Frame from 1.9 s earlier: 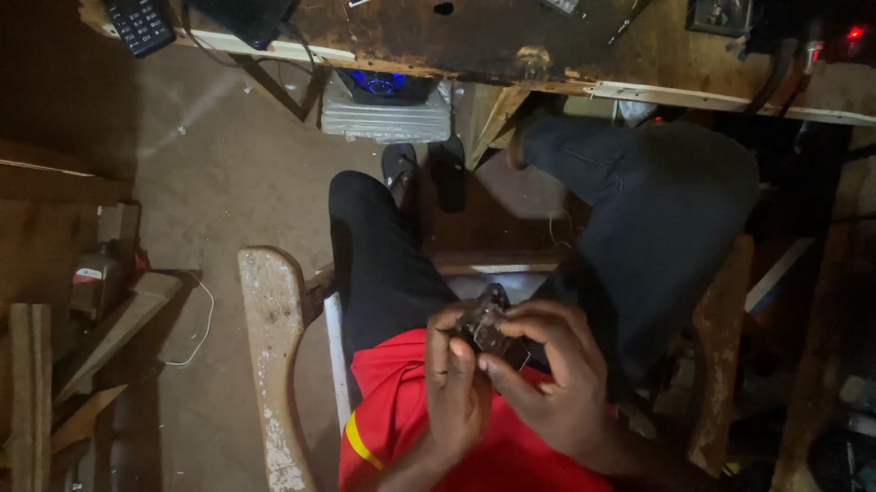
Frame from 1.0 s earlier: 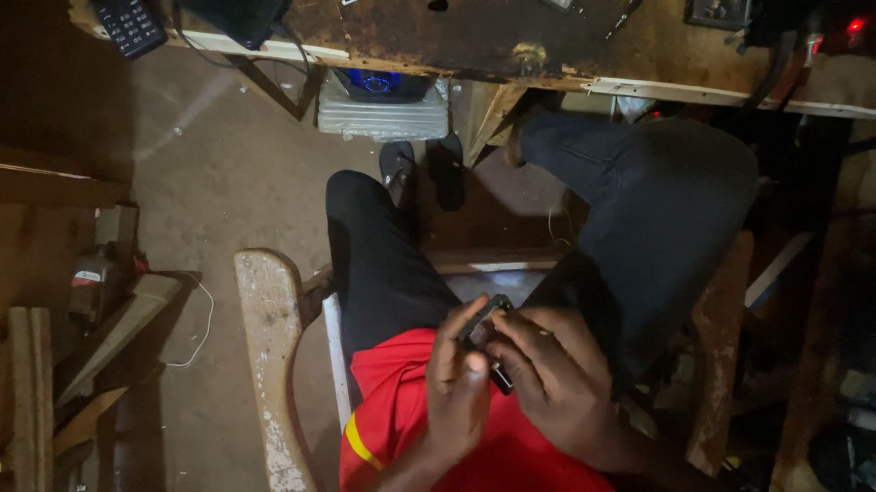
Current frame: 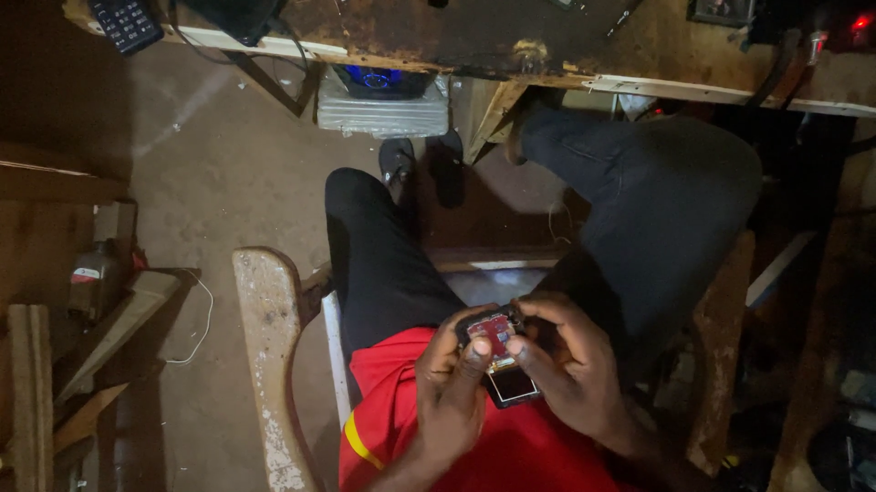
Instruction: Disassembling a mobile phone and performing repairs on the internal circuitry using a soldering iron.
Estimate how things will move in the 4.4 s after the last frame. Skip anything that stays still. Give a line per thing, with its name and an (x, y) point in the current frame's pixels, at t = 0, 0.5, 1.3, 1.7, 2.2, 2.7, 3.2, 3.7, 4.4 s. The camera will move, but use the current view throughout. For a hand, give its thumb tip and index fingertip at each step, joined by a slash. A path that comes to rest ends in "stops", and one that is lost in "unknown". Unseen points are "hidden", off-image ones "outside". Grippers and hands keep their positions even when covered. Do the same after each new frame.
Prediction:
opened phone with red circuit board and screen: (500, 355) (497, 361) (516, 347) (523, 364) (517, 363) (518, 365) (512, 369) (520, 373) (506, 350)
left hand: (485, 342)/(498, 312) (470, 339)/(496, 324) (501, 343)/(509, 334) (518, 354)/(512, 351) (506, 351)/(500, 353) (509, 354)/(508, 343) (502, 354)/(500, 348) (505, 361)/(502, 356) (474, 333)/(478, 322)
right hand: (516, 346)/(517, 310) (512, 352)/(512, 319) (521, 339)/(509, 333) (526, 342)/(515, 342) (517, 343)/(502, 346) (507, 354)/(506, 346) (507, 347)/(499, 346) (522, 347)/(503, 343) (537, 337)/(515, 328)

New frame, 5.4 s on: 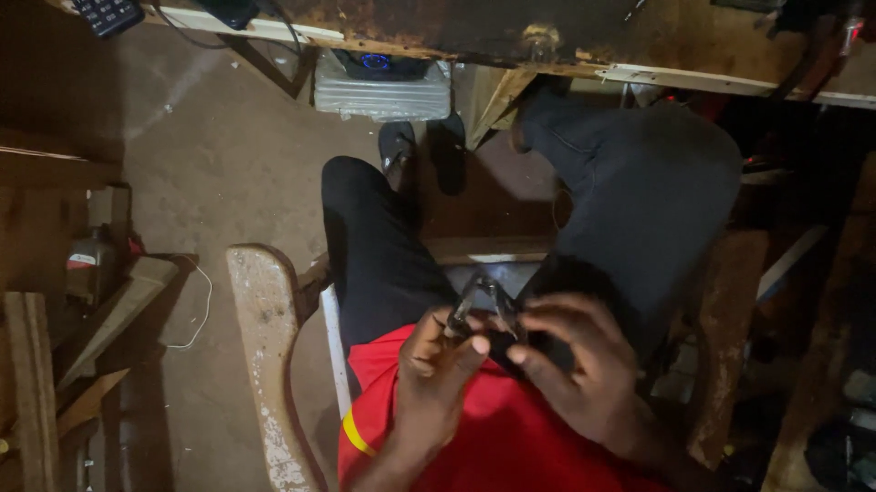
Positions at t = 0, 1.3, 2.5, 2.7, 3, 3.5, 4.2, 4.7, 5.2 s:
opened phone with red circuit board and screen: (487, 312) (494, 319) (495, 379) (496, 389) (496, 392) (498, 389) (497, 372) stops
left hand: (487, 342)/(482, 328) (492, 347)/(506, 322) (464, 352)/(482, 361) (470, 357)/(483, 371) (470, 357)/(477, 380) (468, 353)/(471, 384) (489, 359)/(493, 346) (495, 363)/(496, 333) (497, 365)/(496, 345)
right hand: (515, 347)/(526, 318) (502, 339)/(508, 307) (512, 361)/(511, 346) (505, 369)/(518, 366) (505, 369)/(518, 371) (509, 365)/(521, 367) (514, 354)/(511, 340) (539, 344)/(528, 310) (531, 331)/(521, 318)

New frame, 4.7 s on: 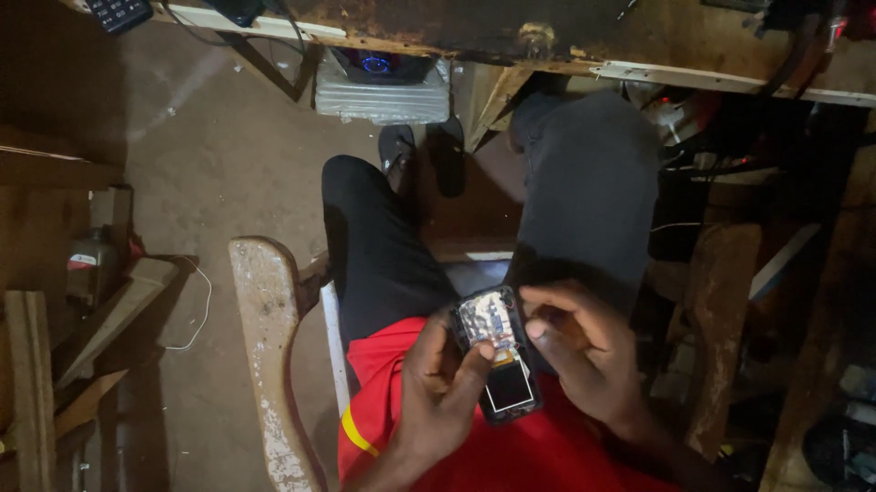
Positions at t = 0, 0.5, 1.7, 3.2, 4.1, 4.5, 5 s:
opened phone with red circuit board and screen: (498, 354) (497, 357) (498, 356) (484, 336) (481, 334) (478, 326) (490, 330)
left hand: (492, 346)/(493, 318) (494, 349)/(493, 330) (498, 358)/(500, 332) (486, 355)/(498, 317) (459, 333)/(495, 303) (492, 360)/(502, 325) (510, 367)/(510, 310)
right hand: (535, 328)/(525, 296) (528, 314)/(517, 302) (510, 304)/(508, 301) (513, 340)/(525, 299) (518, 353)/(504, 317) (500, 334)/(495, 329) (499, 354)/(493, 351)

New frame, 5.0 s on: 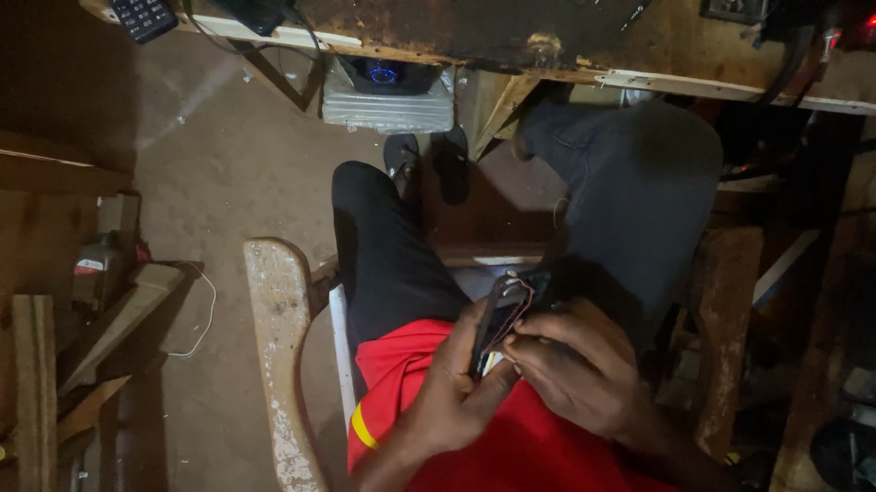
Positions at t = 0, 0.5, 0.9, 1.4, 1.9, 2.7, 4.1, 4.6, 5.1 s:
opened phone with red circuit board and screen: (504, 324) (510, 323) (503, 322) (504, 338) (499, 337) (503, 334) (465, 311) (426, 251) (423, 149)
left hand: (523, 360)/(524, 305) (522, 357)/(518, 297) (524, 357)/(521, 302) (501, 347)/(514, 324) (502, 335)/(518, 316) (506, 353)/(517, 327) (414, 299)/(473, 275) (379, 240)/(469, 236) (377, 121)/(451, 134)
right hand: (514, 346)/(508, 343) (516, 338)/(510, 329) (553, 323)/(546, 304) (511, 324)/(547, 287) (541, 308)/(535, 300) (538, 318)/(532, 318) (492, 345)/(477, 323) (453, 221)/(440, 203) (460, 67)/(465, 86)

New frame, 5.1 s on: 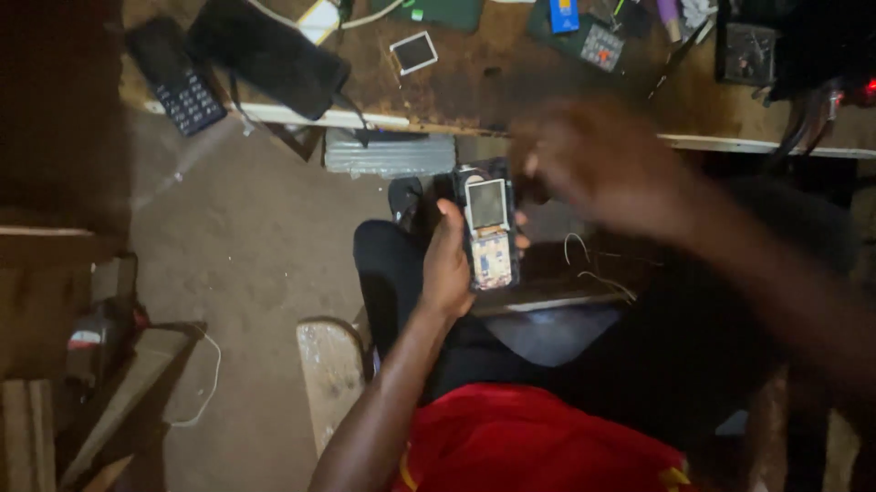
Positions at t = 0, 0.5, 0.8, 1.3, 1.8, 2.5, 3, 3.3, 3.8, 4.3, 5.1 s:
opened phone with red circuit board and screen: (489, 227) (447, 207) (440, 187) (454, 192) (452, 194) (450, 193) (444, 189) (442, 188) (439, 196) stops
small orange side button: hidden hidden hidden hidden (494, 197) (482, 195) (484, 194) (483, 192) (478, 189) (473, 193) (474, 200)
left hand: (444, 205)/(512, 210) (408, 194)/(451, 180) (443, 214)/(434, 163) (465, 213)/(450, 169) (468, 211)/(445, 173) (465, 211)/(437, 177) (458, 203)/(430, 171) (462, 208)/(431, 175) (459, 212)/(421, 181) (463, 209)/(429, 182) (463, 210)/(434, 182)
right hand: (529, 154)/(523, 164) (625, 59)/(612, 60) (623, 62)/(610, 51) (572, 185)/(558, 169) (499, 195)/(492, 185) (489, 200)/(483, 182) (489, 194)/(480, 188) (487, 196)/(479, 178) (482, 193)/(474, 171) (482, 195)/(472, 176) (483, 201)/(474, 187)

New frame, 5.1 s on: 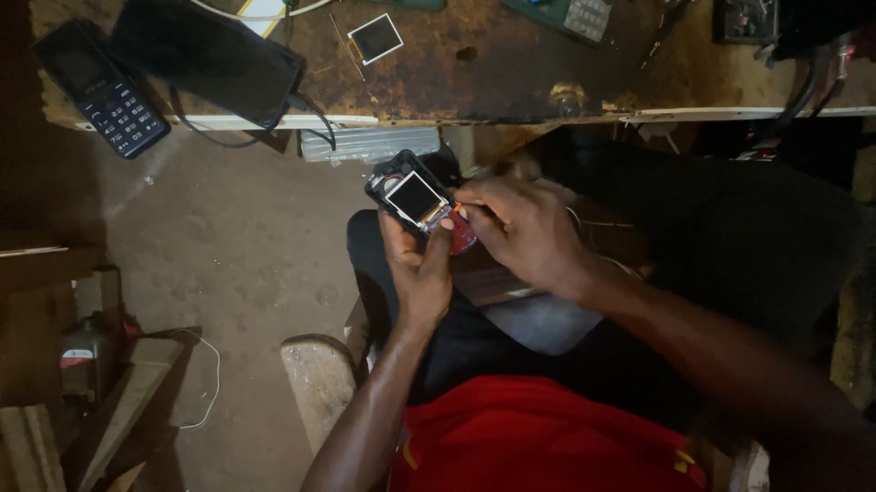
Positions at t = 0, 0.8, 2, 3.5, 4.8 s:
opened phone with red circuit board and screen: (423, 205) (426, 204) (442, 209) (441, 215) (416, 200)
green phone front cover with keypad: (560, 11) (560, 11) (560, 11) hidden (408, 183)
small orange side button: (457, 208) (458, 207) (472, 221) (471, 217) hidden
left hand: (446, 217)/(413, 188) (450, 217)/(410, 183) (453, 229)/(435, 175) (388, 213)/(451, 176) (389, 209)/(405, 169)
right hand: (468, 208)/(456, 194) (466, 209)/(458, 195) (602, 70)/(588, 68) (636, 2)/outside (437, 242)/(420, 185)

